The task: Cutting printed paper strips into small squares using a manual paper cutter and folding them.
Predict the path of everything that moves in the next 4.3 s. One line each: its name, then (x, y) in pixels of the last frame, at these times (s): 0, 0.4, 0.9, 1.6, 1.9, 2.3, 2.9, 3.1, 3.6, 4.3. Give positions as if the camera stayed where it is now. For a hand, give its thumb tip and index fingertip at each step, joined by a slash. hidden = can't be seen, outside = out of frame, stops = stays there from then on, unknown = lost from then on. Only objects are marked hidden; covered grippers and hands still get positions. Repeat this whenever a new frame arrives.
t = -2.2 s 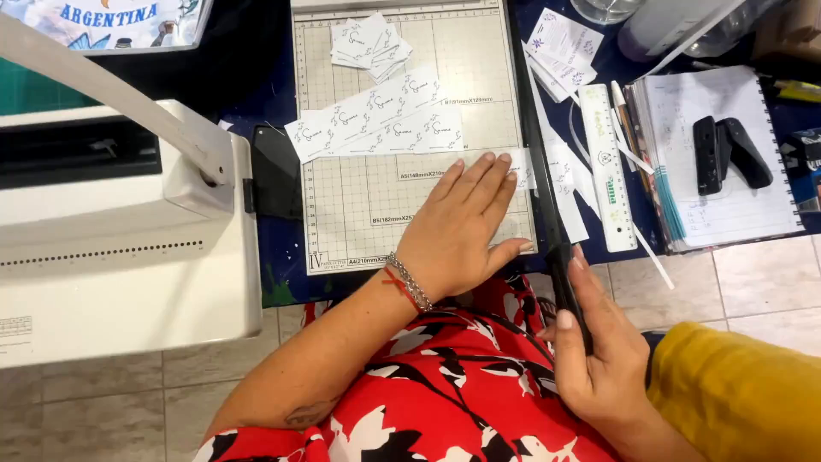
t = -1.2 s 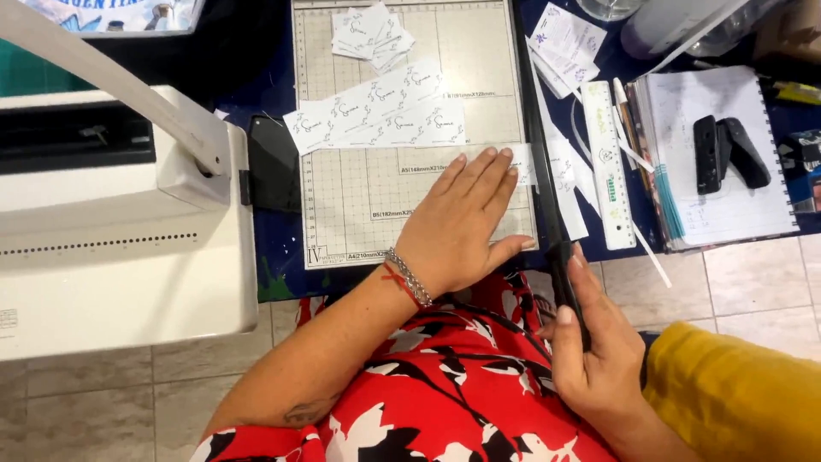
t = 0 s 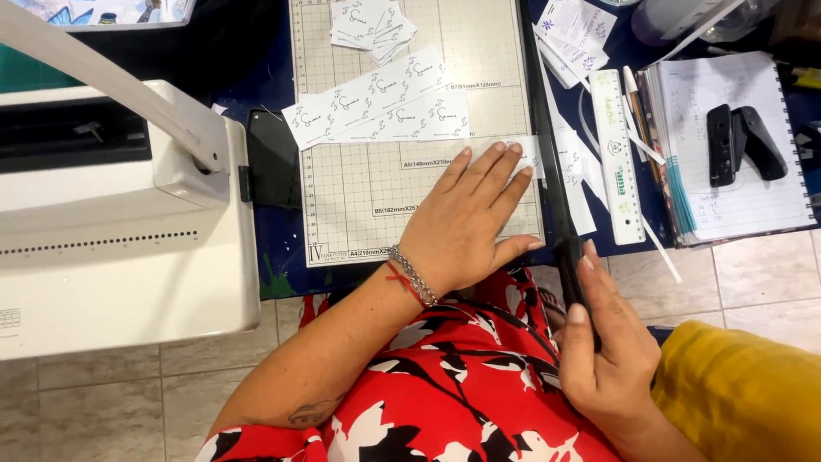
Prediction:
black paper cutter blade arm: (552, 182) (551, 182) (550, 182) (559, 184) (573, 179) (587, 176) (594, 161) (584, 154) (597, 151) (599, 166)
small printed paper square: (525, 153) (526, 154) (525, 153) (524, 158) (524, 158) (523, 156) (522, 152) (522, 152) (522, 152) (519, 176)
small printed paper square: (571, 159) (571, 159) (571, 159) (571, 159) (521, 129) (454, 89) (353, 28) (350, 6) (389, 19) hidden
left hand: (542, 243)/(530, 170) (543, 244)/(530, 170) (543, 241)/(530, 169) (505, 212)/(502, 131) (529, 222)/(523, 226) (578, 222)/(563, 156) (329, 23)/(319, 6) (325, 13)/(321, 1) (399, 27)/outside (509, 241)/(508, 187)
right hand: (582, 308)/(585, 265) (581, 308)/(583, 263) (581, 308)/(582, 263) (582, 311)/(594, 265) (603, 315)/(620, 256) (632, 308)/(660, 237) (637, 300)/(645, 225) (614, 302)/(627, 226) (626, 303)/(638, 231) (630, 317)/(641, 248)

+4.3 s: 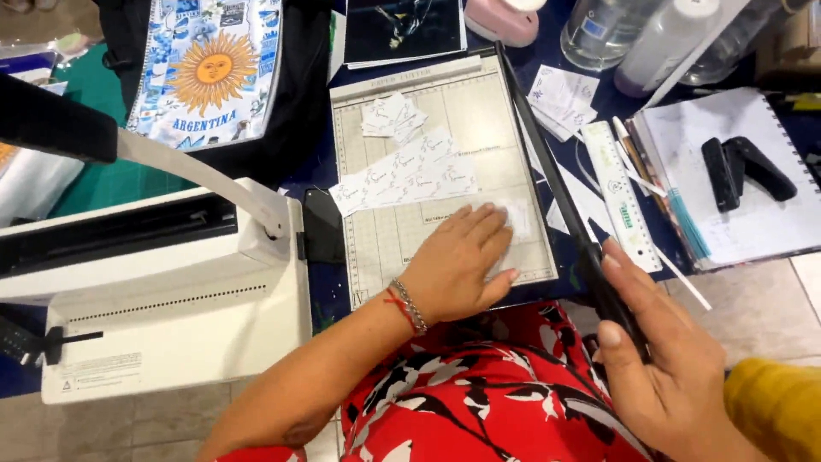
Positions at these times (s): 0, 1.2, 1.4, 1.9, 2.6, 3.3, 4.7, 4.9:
black paper cutter blade arm: (563, 205) (530, 208) (527, 209) (526, 210) (528, 212) (531, 220) (509, 210) (509, 210)
small printed paper square: (514, 219) (522, 204) (523, 205) (523, 204) (521, 204) (523, 205) (476, 216) (415, 119)
left hand: (516, 274)/(512, 230) (538, 270)/(527, 214) (540, 271)/(528, 213) (542, 270)/(528, 212) (543, 271)/(528, 213) (541, 269)/(533, 211) (477, 237)/(480, 240) (383, 137)/(370, 104)
right hand: (609, 326)/(610, 266) (572, 331)/(585, 276) (573, 329)/(582, 277) (576, 329)/(582, 279) (578, 327)/(579, 281) (573, 330)/(577, 286) (504, 204)/(491, 174) (433, 107)/(422, 84)

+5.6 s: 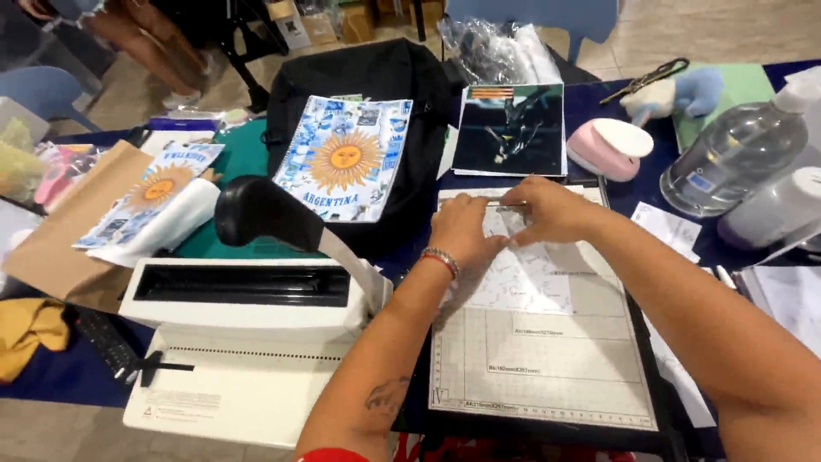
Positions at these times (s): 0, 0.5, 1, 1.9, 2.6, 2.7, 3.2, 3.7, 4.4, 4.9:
stack of printed paper squares: (500, 221) (500, 226) (500, 230) (490, 233) (516, 220) (519, 219) (518, 215) (513, 222) (524, 219) (525, 219)
left hand: (503, 238)/(486, 202) (488, 259)/(491, 220) (488, 263)/(482, 238) (497, 263)/(484, 230) (502, 230)/(503, 210) (504, 229)/(508, 209) (509, 232)/(508, 202) (505, 235)/(505, 192) (502, 235)/(506, 201) (501, 235)/(505, 201)
right hand: (513, 248)/(504, 203) (507, 255)/(494, 219) (506, 256)/(502, 220) (500, 261)/(487, 221) (523, 234)/(519, 209) (522, 233)/(522, 210) (531, 229)/(520, 191) (542, 216)/(529, 206) (559, 219)/(556, 213) (562, 229)/(563, 225)

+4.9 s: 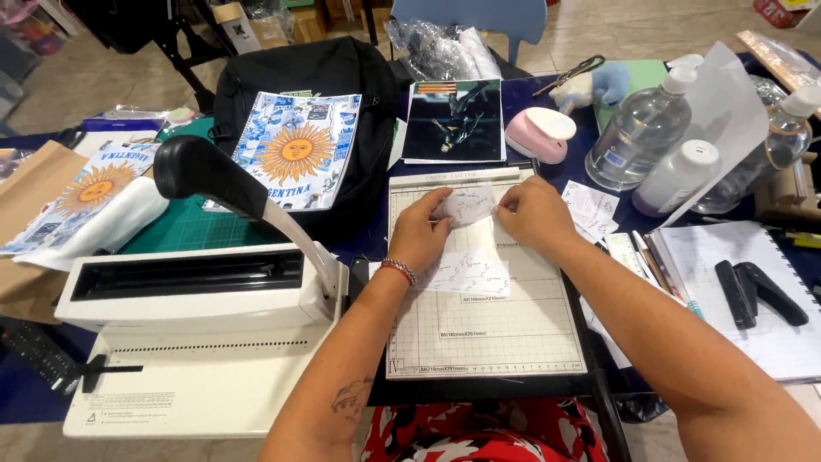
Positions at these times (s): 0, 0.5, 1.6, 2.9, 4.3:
stack of printed paper squares: (470, 204) (467, 205) (467, 212) (464, 211) (428, 212)
printed paper strip: (452, 266) (452, 266) (452, 266) (452, 266) (435, 257)
printed paper strip: (458, 281) (458, 281) (458, 281) (458, 281) (431, 264)
left hand: (448, 219)/(449, 188) (447, 221)/(451, 189) (448, 221)/(453, 191) (446, 223)/(453, 187) (416, 269)/(404, 237)
right hand: (503, 211)/(504, 208) (497, 205)/(487, 195) (495, 207)/(487, 197) (489, 206)/(483, 198) (463, 263)/(456, 235)

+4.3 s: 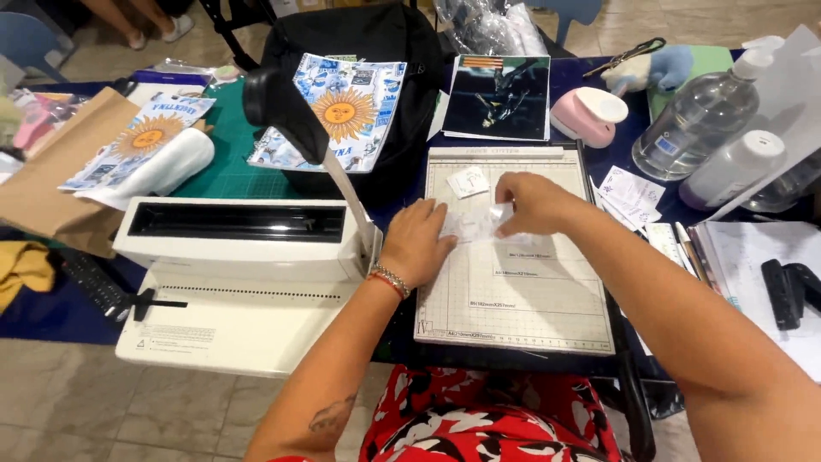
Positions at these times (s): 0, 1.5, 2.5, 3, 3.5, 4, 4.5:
black paper cutter blade arm: (611, 293) (654, 281) (648, 269) (649, 280) (635, 285) (623, 296) (620, 298)
printed paper strip: (477, 226) (516, 278) (519, 279) (519, 279) (562, 275) (557, 275) (555, 275)
left hand: (454, 238)/(445, 206) (564, 343)/(544, 283) (708, 318)/(702, 311) (592, 343)/(592, 314) (609, 332)/(596, 285) stops
right hand: (506, 235)/(501, 207) (675, 405)/(703, 332) (678, 387)/(695, 324) (675, 395)/(690, 333) (654, 438)/(671, 347) (642, 407)/(657, 353) (641, 412)/(655, 360)

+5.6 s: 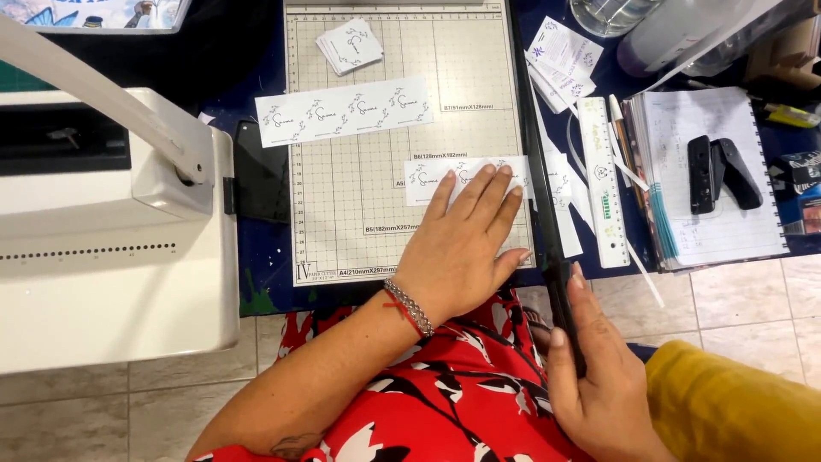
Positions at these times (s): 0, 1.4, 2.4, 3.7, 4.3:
black paper cutter blade arm: (541, 199) (550, 194) (545, 200) (537, 198) (560, 200)
printed paper strip: (467, 180) (487, 173) stops
left hand: (527, 252)/(520, 188) (518, 245)/(499, 181) (521, 246)/(503, 177) (522, 244)/(514, 182) (507, 249)/(483, 181)
right hand: (560, 336)/(579, 283) (571, 341)/(590, 286) (564, 338)/(581, 287) (548, 334)/(563, 286) (588, 344)/(608, 286)

